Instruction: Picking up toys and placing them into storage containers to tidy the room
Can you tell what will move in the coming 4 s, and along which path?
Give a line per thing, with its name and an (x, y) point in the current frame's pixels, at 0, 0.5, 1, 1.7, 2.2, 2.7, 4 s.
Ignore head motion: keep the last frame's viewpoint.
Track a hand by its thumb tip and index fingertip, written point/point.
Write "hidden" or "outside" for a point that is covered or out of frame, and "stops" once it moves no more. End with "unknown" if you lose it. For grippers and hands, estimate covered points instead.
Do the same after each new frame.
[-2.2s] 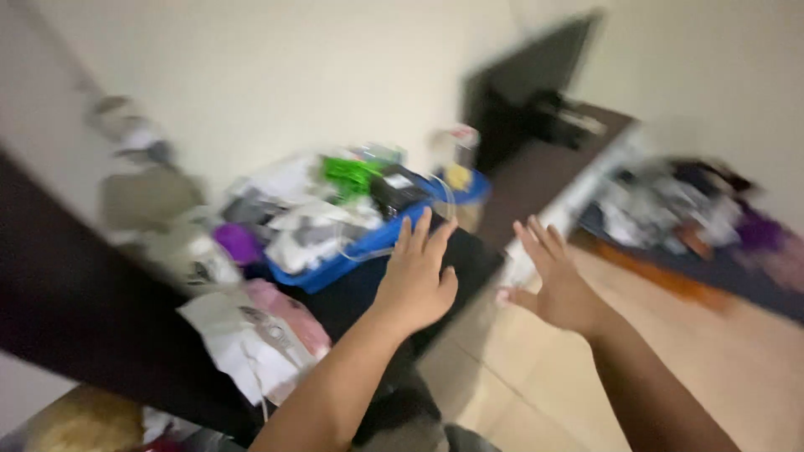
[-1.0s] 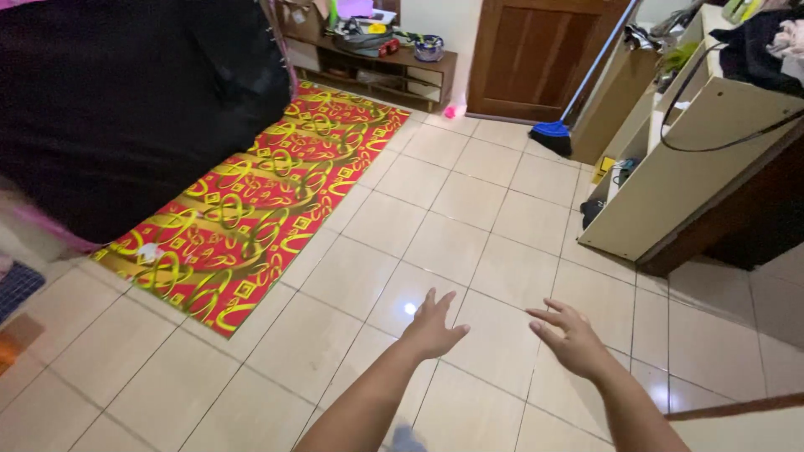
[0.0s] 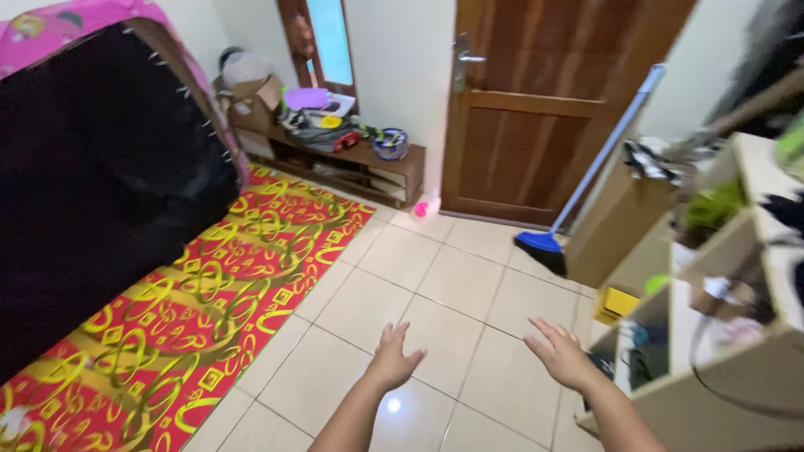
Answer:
pink round toy in mesh bag: (422, 210) (422, 210) (422, 210) (422, 210) (422, 210) (454, 197) (429, 155)
left hand: (423, 349)/(406, 324) (431, 244)/(417, 234) (472, 204)/(461, 202) (451, 188)/(441, 194) (443, 180)/(438, 188) (442, 192)/(439, 201) (412, 106)/(410, 113)
right hand: (525, 340)/(527, 320) (504, 234)/(502, 226) (536, 195)/(531, 192) (467, 180)/(465, 176) (459, 196)/(459, 190) (458, 188)/(456, 189) (442, 87)/(446, 91)

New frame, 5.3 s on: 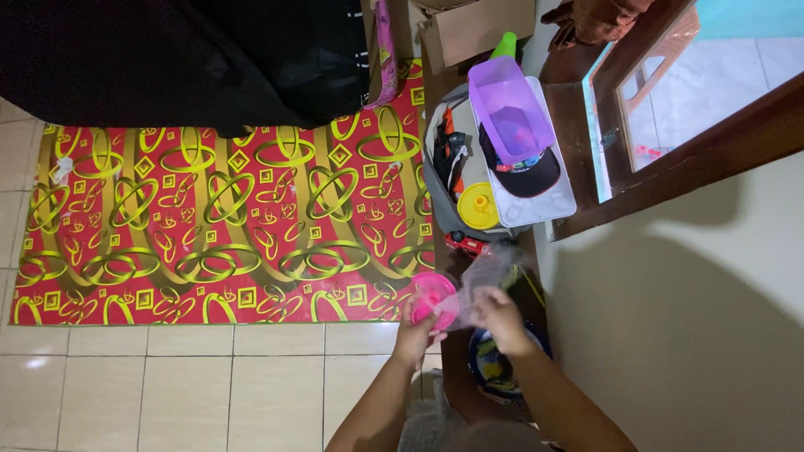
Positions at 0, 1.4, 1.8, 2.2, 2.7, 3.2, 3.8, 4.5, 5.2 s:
pink round toy in mesh bag: (433, 301) (423, 248) (416, 201) (412, 202) (394, 208) (410, 235) (393, 227) (406, 216) (442, 128)
yellow plastic disc: (479, 206) (479, 206) (479, 206) (480, 213) (449, 216) (437, 251) (411, 234) (417, 253) (453, 147)
left hand: (439, 311)/(419, 291) (405, 225)/(411, 230) (383, 213)/(377, 225) (400, 209)/(410, 205) (415, 214)/(426, 211) (415, 208)/(429, 210) (389, 211)/(401, 213) (415, 269)/(401, 246) (418, 236)/(410, 211)
right hand: (474, 299)/(476, 291) (466, 231)/(469, 230) (498, 228)/(493, 235) (484, 222)/(481, 210) (464, 222)/(463, 205) (442, 247)/(437, 245) (442, 250)/(471, 247) (450, 239)/(443, 256) (462, 186)/(472, 159)

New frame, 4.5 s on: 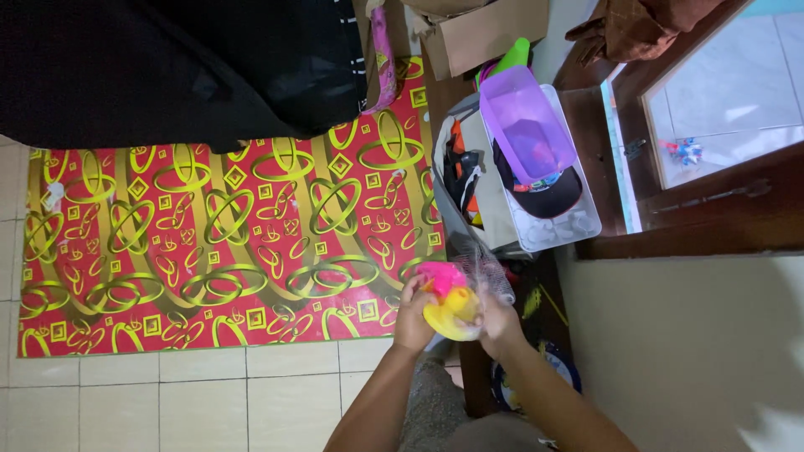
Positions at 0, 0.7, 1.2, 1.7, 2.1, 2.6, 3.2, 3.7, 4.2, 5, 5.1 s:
pink round toy in mesh bag: (441, 277) (467, 162) (451, 142) stops
yellow plastic disc: (454, 313) (479, 180) (470, 160) stops
red toy car: (480, 260) (480, 260) (480, 260) (459, 278) (433, 206) (430, 199) (429, 207) stops
black and green toy gun: (512, 353) (512, 353) (512, 353) (512, 353) (512, 353) (512, 353) (512, 353) (507, 329) (448, 201) (458, 124) (443, 137)
purple plastic container: (526, 124) (526, 124) (526, 124) (526, 124) (526, 124) (526, 124) (526, 124) (526, 124) (526, 124) (526, 124) (517, 43)
white plastic tray: (545, 182) (545, 182) (545, 182) (545, 182) (545, 182) (545, 182) (545, 182) (545, 182) (545, 182) (529, 151) (521, 151)
black cap with colorful print: (541, 182) (541, 182) (541, 182) (541, 182) (541, 182) (541, 182) (541, 182) (541, 182) (541, 182) (541, 182) (523, 131)
left hand: (442, 310)/(424, 285) (439, 268)/(428, 240) (450, 241)/(431, 225) (440, 254)/(424, 230) (403, 243)/(391, 237) (425, 237)/(424, 239) (441, 268)/(423, 244) (485, 340)/(468, 314) (452, 226)/(441, 219) (472, 158)/(436, 129) (476, 149)/(435, 121)
right hand: (479, 277)/(469, 292) (483, 209)/(492, 180) (468, 250)/(490, 234) (471, 282)/(472, 272) (436, 235)/(445, 194) (431, 225)/(438, 197) (512, 261)/(519, 253) (501, 313)/(513, 299) (473, 244)/(484, 218) (524, 205)/(533, 205) (514, 212)/(525, 210)

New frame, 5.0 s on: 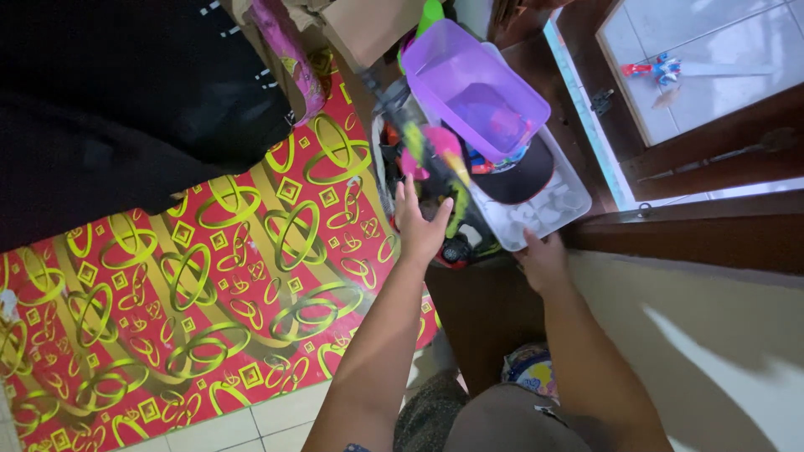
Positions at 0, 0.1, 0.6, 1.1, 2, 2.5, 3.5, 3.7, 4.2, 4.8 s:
pink round toy in mesh bag: (431, 148) (431, 148) (402, 154) hidden hidden hidden (395, 181) stops
yellow plastic disc: (457, 167) (457, 167) (421, 179) (413, 212) hidden hidden hidden (421, 202) hidden hidden
black and green toy gun: (427, 163) (414, 183) (384, 175) (405, 272) (426, 284) (422, 269) (415, 185) (376, 198) (370, 177) (381, 211)
purple plastic container: (475, 89) (464, 93) (391, 93) (341, 139) (332, 151) (333, 174) (407, 128) (428, 123) (394, 143) (382, 162)
white plastic tray: (515, 169) (506, 172) (484, 163) (406, 169) (387, 160) (395, 164) (398, 155) stops
black cap with colorful print: (509, 166) (500, 167) (461, 160) hidden hidden hidden (447, 132) stops
gray fabric storage box lid: (471, 249) (471, 249) (471, 249) (471, 249) (448, 145) (502, 137) (535, 133) stops
left hand: (450, 199)/(405, 171) (452, 191)/(401, 163) (397, 146)/(342, 133) (395, 203)/(387, 183) (403, 209)/(390, 197) (421, 211)/(396, 199) (429, 234)/(429, 189) (394, 210)/(346, 167) (405, 189)/(373, 186) (393, 219)/(351, 227)
right hand: (522, 224)/(533, 220) (512, 236)/(525, 228) (486, 253)/(508, 227) (453, 264)/(462, 231) (447, 216)/(457, 202) (543, 202)/(539, 192) (447, 193)/(464, 143) (470, 184)/(491, 148) (438, 212)/(459, 161) (429, 226)/(446, 185)

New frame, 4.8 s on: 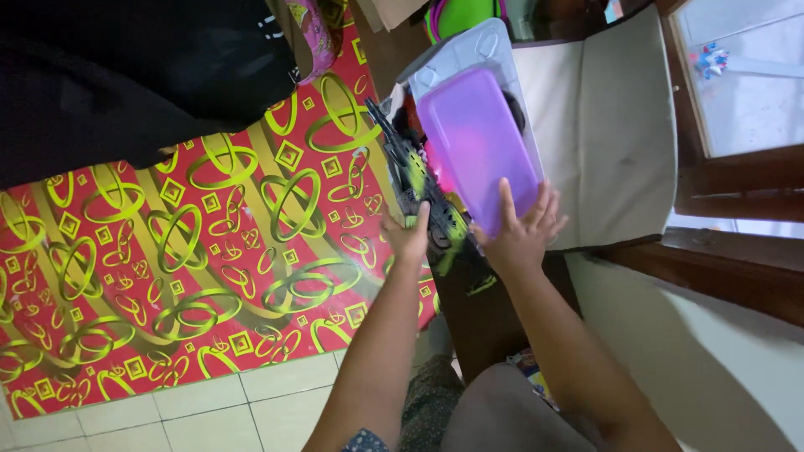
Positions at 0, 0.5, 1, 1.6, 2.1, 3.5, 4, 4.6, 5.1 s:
red toy car: hidden hidden hidden hidden hidden hidden hidden (476, 281) (433, 283)
black and green toy gun: (425, 195) (431, 189) (421, 206) (457, 205) (448, 200) (423, 223) stops
left hand: (435, 205)/(386, 205) (425, 210)/(420, 223) (412, 198)/(395, 196) (418, 188)/(422, 196) (444, 224)/(434, 223) (406, 299)/(399, 286) (408, 331)/(400, 325) (441, 319)/(437, 310) (423, 320)/(420, 315)
right hand: (474, 221)/(505, 180) (476, 267)/(477, 233) (496, 271)/(487, 228) (546, 267)/(520, 227) (510, 246)/(495, 213) (475, 287)/(485, 266) (441, 321)/(441, 307) (453, 304)/(467, 298) (433, 302)/(444, 276)

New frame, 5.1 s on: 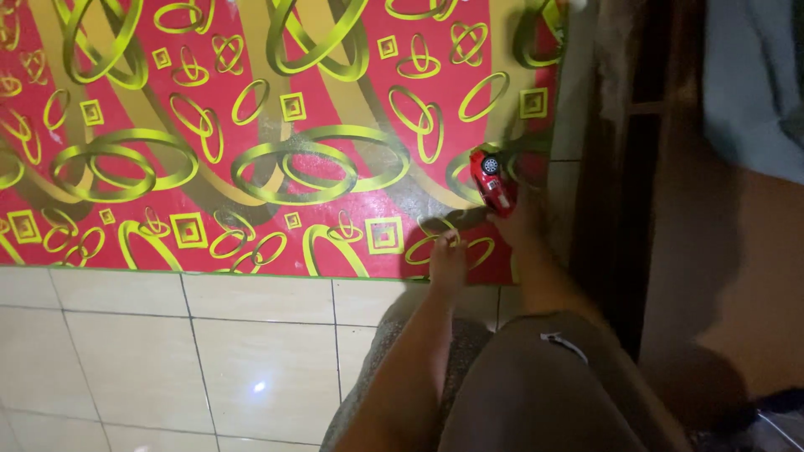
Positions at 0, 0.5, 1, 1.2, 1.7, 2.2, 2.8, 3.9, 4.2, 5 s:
red toy car: (492, 182) (517, 224) outside outside outside outside outside outside stops
left hand: (463, 235)/(457, 227) (471, 274)/(465, 265) (629, 178)/(608, 174) outside outside outside outside (657, 283)/(585, 229) (674, 222)/(641, 165) (704, 150)/(639, 112)
right hand: (488, 210)/(520, 169) (496, 274)/(525, 240) outside unknown

